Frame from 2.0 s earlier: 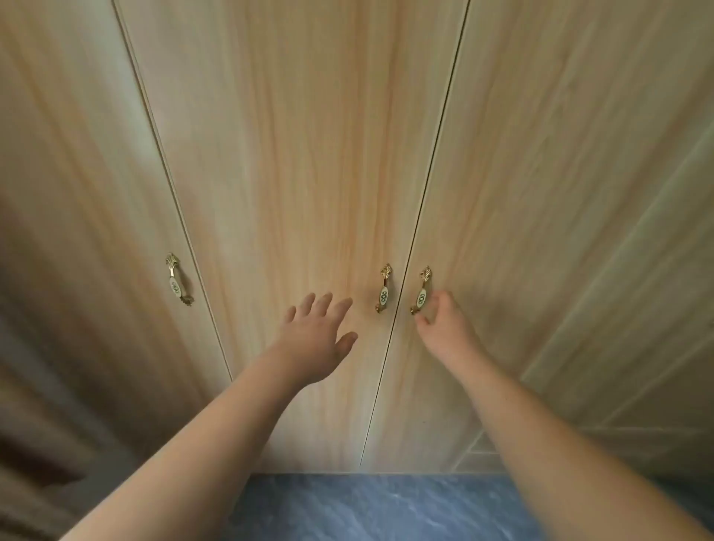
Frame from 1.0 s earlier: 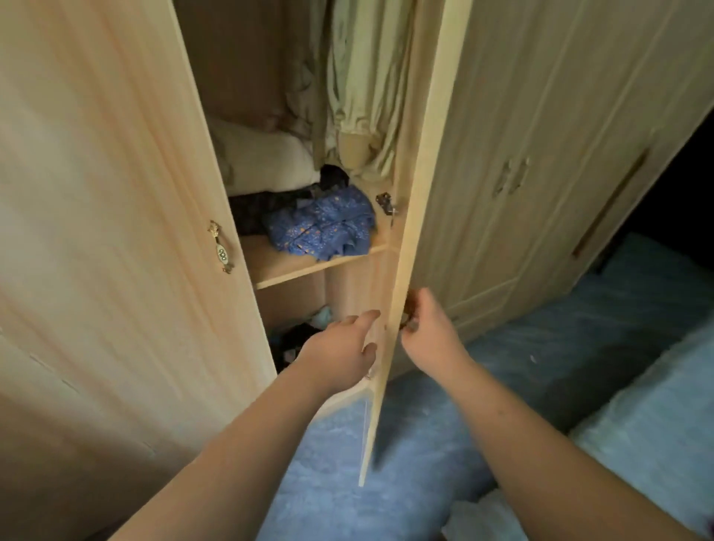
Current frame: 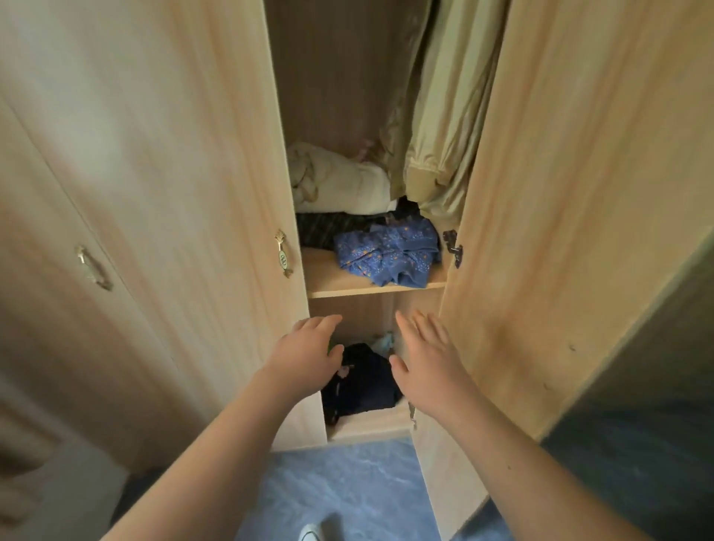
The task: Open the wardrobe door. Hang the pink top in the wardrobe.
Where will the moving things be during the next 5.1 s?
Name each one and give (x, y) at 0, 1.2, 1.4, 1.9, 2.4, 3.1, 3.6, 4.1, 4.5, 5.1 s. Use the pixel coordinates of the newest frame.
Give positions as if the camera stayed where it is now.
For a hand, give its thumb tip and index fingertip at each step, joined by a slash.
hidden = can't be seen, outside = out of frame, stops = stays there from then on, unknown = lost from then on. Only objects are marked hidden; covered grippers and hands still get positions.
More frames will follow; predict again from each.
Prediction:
left-hinged wooden wardrobe door: (190, 223) (109, 253) (23, 267) outside stops
left hand: (338, 340)/(338, 312) (209, 373)/(191, 343) (118, 426)/(102, 385) outside outside unknown
right hand: (392, 352)/(401, 309) (234, 378)/(243, 324) (183, 418)/(192, 358) outside/(136, 513) outside unknown

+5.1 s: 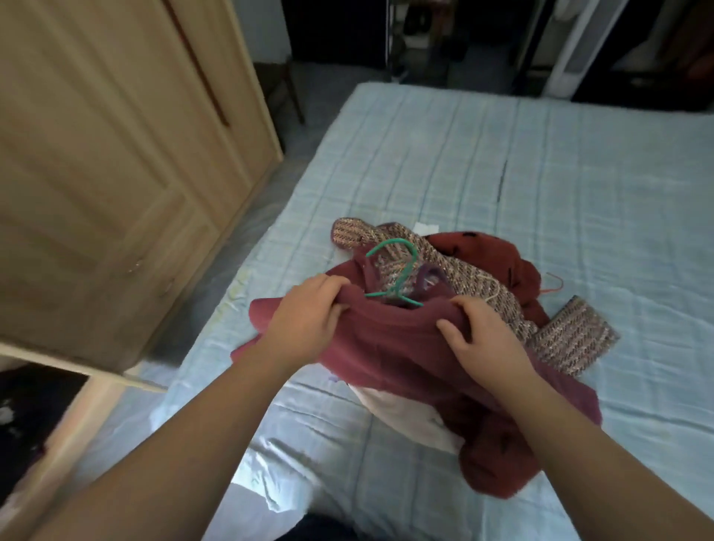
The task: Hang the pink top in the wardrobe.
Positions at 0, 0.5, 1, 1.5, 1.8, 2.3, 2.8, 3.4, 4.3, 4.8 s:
pink coat with teal hanger: (402, 351) (107, 409) hidden outside hidden hidden hidden hidden hidden hidden
left hand: (339, 306)/(347, 286) outside unknown
right hand: (439, 323)/(447, 305) outside/(85, 304) unknown

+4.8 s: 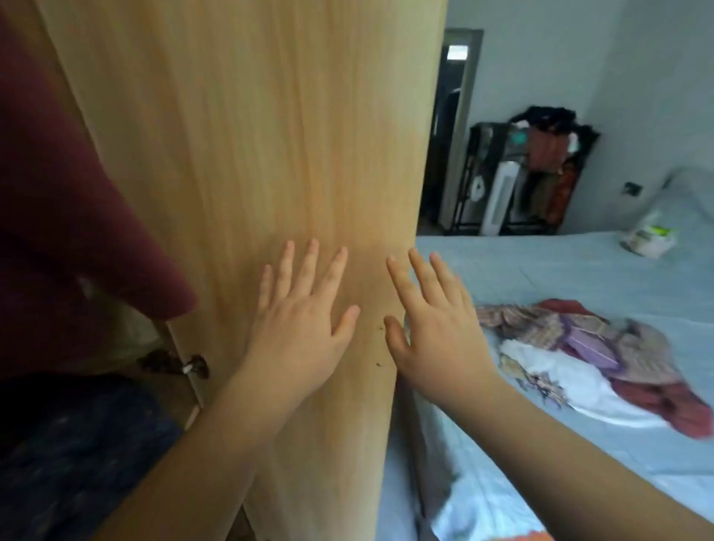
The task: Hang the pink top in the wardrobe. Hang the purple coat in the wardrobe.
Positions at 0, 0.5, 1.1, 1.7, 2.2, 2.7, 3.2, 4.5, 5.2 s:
purple tweed jacket with pale hanger: (586, 340) (586, 340) (586, 340) (586, 340) (588, 341) (596, 331) (664, 284) outside outside
left hand: (356, 303)/(341, 242) (546, 362)/(537, 316) (628, 333)/(622, 309) (619, 319)/(611, 306) (573, 327)/(562, 316) (579, 324)/(571, 312) (615, 258)/(614, 256) outside unknown
right hand: (391, 319)/(398, 260) (599, 394)/(613, 350) (683, 346)/(694, 322) (666, 339)/(664, 329) (616, 357)/(616, 350) (628, 342)/(625, 338) (700, 271)/(702, 266) outside outside

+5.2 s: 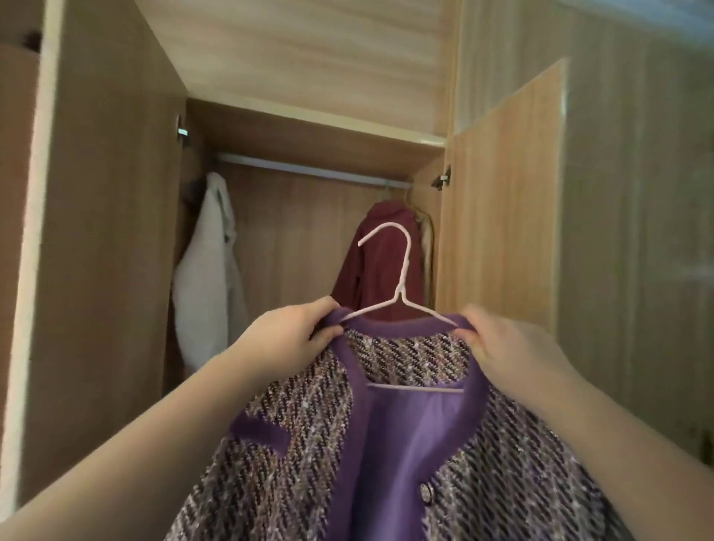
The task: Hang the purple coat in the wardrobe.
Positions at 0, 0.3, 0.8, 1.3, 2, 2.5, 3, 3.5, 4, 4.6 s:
purple tweed jacket with pale hanger: (402, 441) (355, 384) (356, 337) (358, 305) (359, 260) (373, 249) (366, 260) (344, 280) hidden hidden
left hand: (342, 331)/(337, 322) (304, 297)/(300, 294) (319, 282)/(320, 283) (329, 254)/(323, 245) (345, 233)/(341, 213) (364, 217)/(363, 203) (354, 226)/(352, 212) (386, 272)/(388, 252) (572, 496)/(591, 449) outside
right hand: (454, 334)/(463, 331) (401, 317)/(391, 299) (386, 275)/(386, 274) (378, 253)/(385, 254) (380, 219)/(383, 220) (386, 202)/(387, 203) (374, 212)/(379, 208) (400, 285)/(407, 268) outside/(639, 525) unknown

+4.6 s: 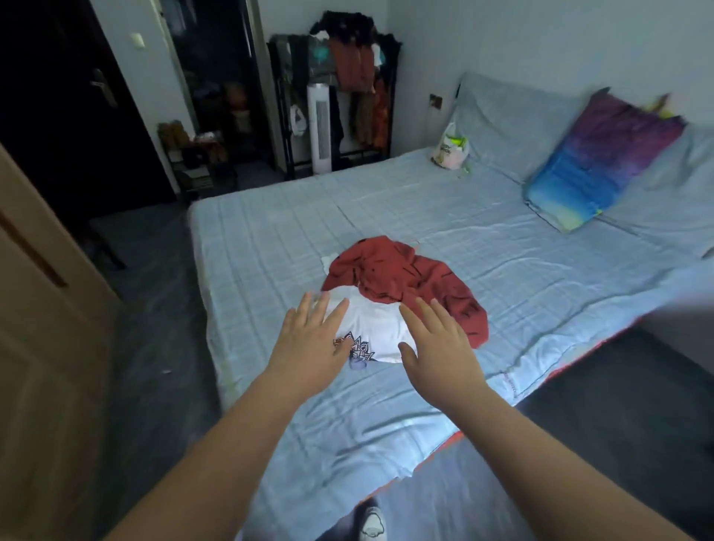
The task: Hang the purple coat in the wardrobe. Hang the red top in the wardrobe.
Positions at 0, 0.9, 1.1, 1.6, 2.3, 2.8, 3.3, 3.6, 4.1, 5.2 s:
red black-dashed sweater with orange hanger: (404, 279) (404, 279) (404, 279) (404, 279) (411, 280) (440, 229) (509, 157) (591, 157) (537, 288) hidden
left hand: (348, 337)/(341, 299) (421, 243)/(413, 230) (427, 228)/(418, 219) (407, 245)/(405, 238) (399, 249)/(397, 248) (407, 199)/(406, 198) (464, 112)/(454, 118) (501, 82)/(496, 90) (407, 161)/(362, 188) unknown
right hand: (403, 345)/(403, 308) (459, 252)/(457, 240) (455, 241)/(452, 233) (424, 252)/(425, 249) (422, 254)/(422, 253) (447, 208)/(445, 207) (503, 120)/(498, 116) (565, 92)/(558, 80) (479, 114)/(468, 126) unknown

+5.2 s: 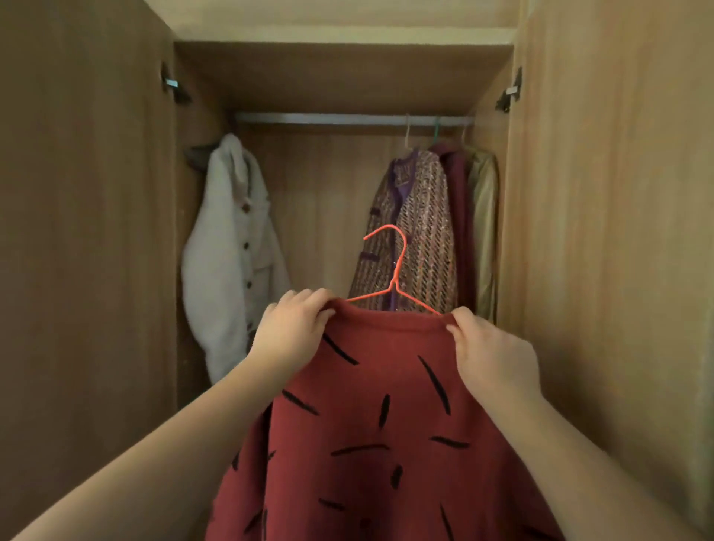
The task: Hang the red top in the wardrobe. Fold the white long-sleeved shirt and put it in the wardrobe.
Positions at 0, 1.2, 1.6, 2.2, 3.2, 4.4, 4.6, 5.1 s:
red black-dashed sweater with orange hanger: (385, 435) (383, 222) (391, 197) (384, 213) (424, 351) hidden hidden hidden
left hand: (330, 310)/(327, 304) (378, 193)/(375, 170) (384, 164)/(383, 143) (373, 184)/(371, 165) outside/(660, 484) unknown
right hand: (450, 332)/(459, 330) (405, 158)/(412, 159) (406, 131)/(411, 134) (393, 168)/(399, 148) outside unknown

